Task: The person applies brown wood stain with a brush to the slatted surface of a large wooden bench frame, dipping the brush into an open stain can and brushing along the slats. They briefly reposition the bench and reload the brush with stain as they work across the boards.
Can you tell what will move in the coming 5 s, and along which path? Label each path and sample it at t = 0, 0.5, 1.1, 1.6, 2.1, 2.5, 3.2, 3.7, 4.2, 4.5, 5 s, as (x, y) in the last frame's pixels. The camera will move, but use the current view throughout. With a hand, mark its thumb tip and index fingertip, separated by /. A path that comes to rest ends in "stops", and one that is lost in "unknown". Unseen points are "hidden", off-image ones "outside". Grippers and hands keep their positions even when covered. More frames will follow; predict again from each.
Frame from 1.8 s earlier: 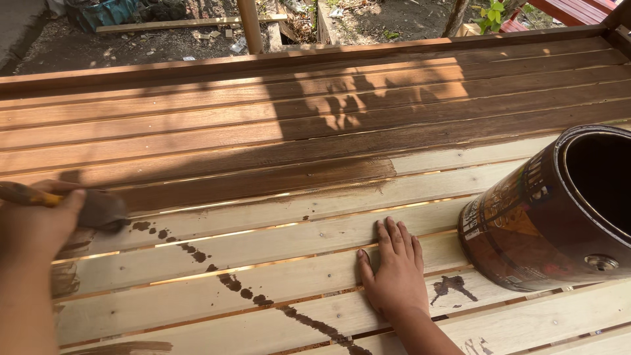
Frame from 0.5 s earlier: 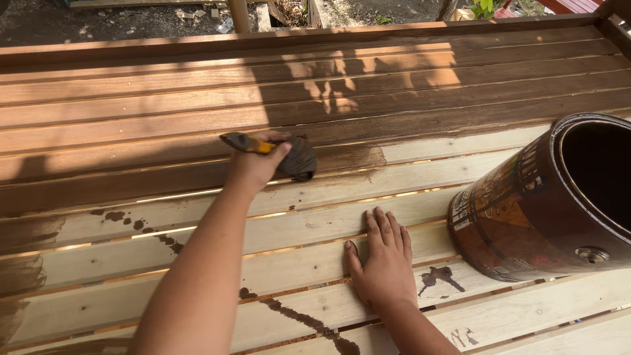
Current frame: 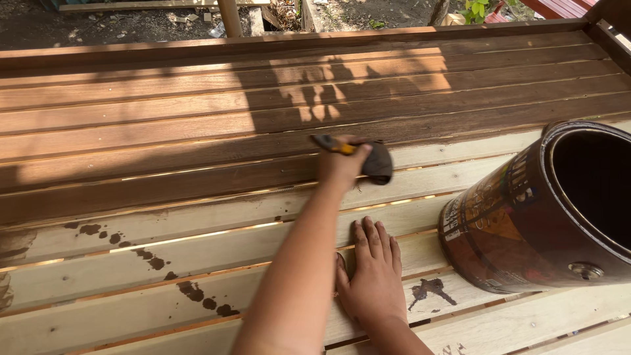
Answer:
yellow-handled brush wrapped in cloth: (357, 154) (194, 171) (56, 170) (357, 133) (195, 152) (70, 187) (264, 176) outside (327, 162) (333, 177) outside
left hand: (372, 144)/(364, 139) (208, 163)/(199, 159) (61, 175)/(49, 176) (349, 137)/(351, 142) (206, 144)/(202, 142) (72, 190)/(60, 175) (275, 165)/(265, 160) outside (314, 168)/(321, 158) (344, 169)/(337, 161) (32, 200)/(25, 196)
right hand: (338, 256)/(360, 218) (344, 249)/(365, 215) (346, 247)/(367, 213) (344, 253)/(366, 215) (340, 253)/(362, 216) (339, 249)/(361, 215) (348, 244)/(368, 211) (359, 242)/(377, 208) (356, 241)/(374, 209) (355, 240)/(378, 213) (349, 241)/(373, 215)

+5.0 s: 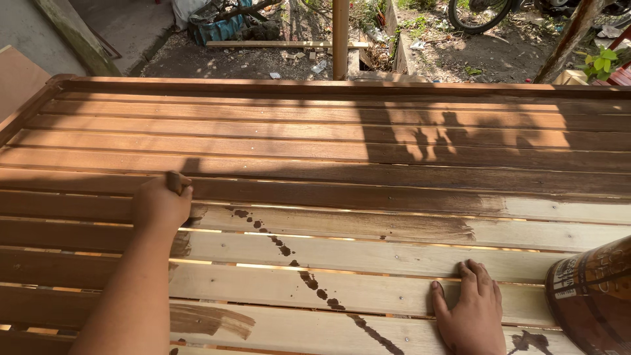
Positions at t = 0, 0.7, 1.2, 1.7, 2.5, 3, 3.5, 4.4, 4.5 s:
yellow-handled brush wrapped in cloth: (175, 184) (430, 231) outside outside outside outside (420, 233) (221, 210) (209, 203)
open brown stain can: (595, 298) (595, 298) (587, 264) (566, 289) (628, 288) outside outside stops
left hand: (192, 189)/(188, 185) (446, 226)/(439, 218) outside (612, 331)/(626, 330) outside outside (412, 230)/(411, 220) (233, 203)/(227, 198) (220, 198)/(218, 193)
right hand: (436, 284)/(465, 265) (509, 315)/(580, 312) (627, 319)/outside outside outside outside outside/(557, 330) (491, 315)/(528, 296) (490, 313)/(530, 295)

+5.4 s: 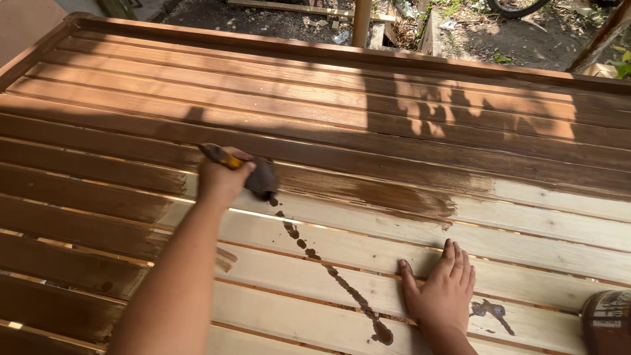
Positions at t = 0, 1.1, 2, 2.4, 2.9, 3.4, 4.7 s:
yellow-handled brush wrapped in cloth: (242, 168) (312, 184) (312, 183) (514, 205) (156, 160) (278, 160) (130, 135)
left hand: (254, 165)/(247, 159) (322, 184)/(322, 176) (316, 182)/(317, 181) (513, 205)/(512, 207) (158, 147)/(130, 159) (291, 155)/(275, 149) (146, 126)/(110, 122)
right hand: (403, 261)/(455, 240) (408, 263)/(458, 242) (408, 270)/(452, 255) (410, 270)/(446, 258) (409, 271)/(445, 259) (409, 273)/(447, 258) (423, 278)/(456, 266)

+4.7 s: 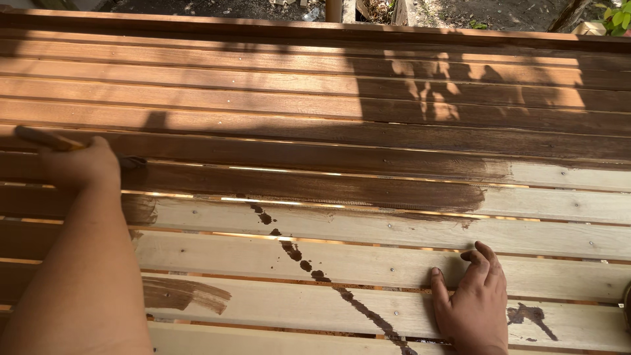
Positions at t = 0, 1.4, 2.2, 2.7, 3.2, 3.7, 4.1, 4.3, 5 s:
yellow-handled brush wrapped in cloth: (79, 149) (86, 146) (255, 151) (306, 156) (419, 167) (191, 159) (403, 205) (276, 188) (269, 179)
left hand: (98, 136)/(51, 137) (94, 142)/(73, 141) (264, 148)/(244, 133) (311, 154)/(300, 144) (426, 163)/(418, 148) (198, 167)/(187, 150) (414, 210)/(414, 194) (297, 204)/(298, 160) (292, 199)/(287, 176)
right hand: (435, 272)/(469, 255) (453, 275)/(489, 259) (442, 269)/(482, 254) (426, 274)/(465, 256) (424, 278)/(458, 258) (421, 272)/(454, 255) (426, 270)/(459, 252) stops

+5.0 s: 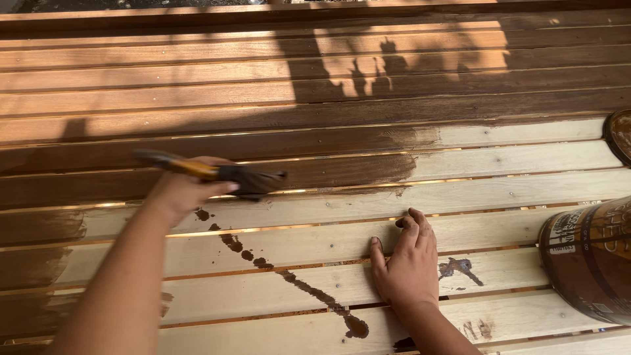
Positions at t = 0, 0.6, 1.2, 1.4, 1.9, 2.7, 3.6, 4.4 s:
yellow-handled brush wrapped in cloth: (212, 173) (398, 169) (20, 196) (129, 197) (193, 188) (295, 169) (159, 201) (181, 166)
left hand: (237, 191)/(232, 168) (402, 183)/(400, 159) (47, 203)/(40, 188) (145, 208)/(146, 185) (203, 201)/(205, 183) (308, 179)/(300, 163) (151, 201)/(155, 181) (187, 177)/(180, 171)
right hand: (375, 239)/(403, 220) (376, 239)/(407, 217) (377, 233)/(403, 215) (376, 233)/(403, 214) (379, 229)/(404, 212) (378, 215)/(402, 206) (363, 219)/(394, 206) (369, 229)/(394, 210)

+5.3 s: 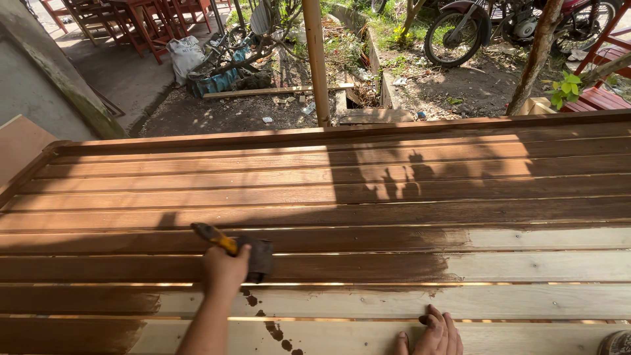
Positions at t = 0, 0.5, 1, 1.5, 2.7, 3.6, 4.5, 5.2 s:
yellow-handled brush wrapped in cloth: (235, 248) (317, 252) (368, 254) (212, 264) (249, 273) (130, 262) (526, 228) outside
open brown stain can: (616, 345) (616, 345) (616, 345) (616, 345) (616, 345) (616, 345) (616, 345) outside
left hand: (248, 247)/(236, 255) (314, 254)/(309, 247) (379, 251)/(367, 248) (222, 265)/(208, 256) (249, 279)/(240, 269) (148, 262)/(134, 256) (569, 248)/(547, 221) outside
right hand: (408, 333)/(428, 319) (406, 332)/(424, 320) (403, 332)/(423, 319) (403, 330)/(426, 314) (404, 340)/(425, 321) (413, 334)/(435, 315) outside outside

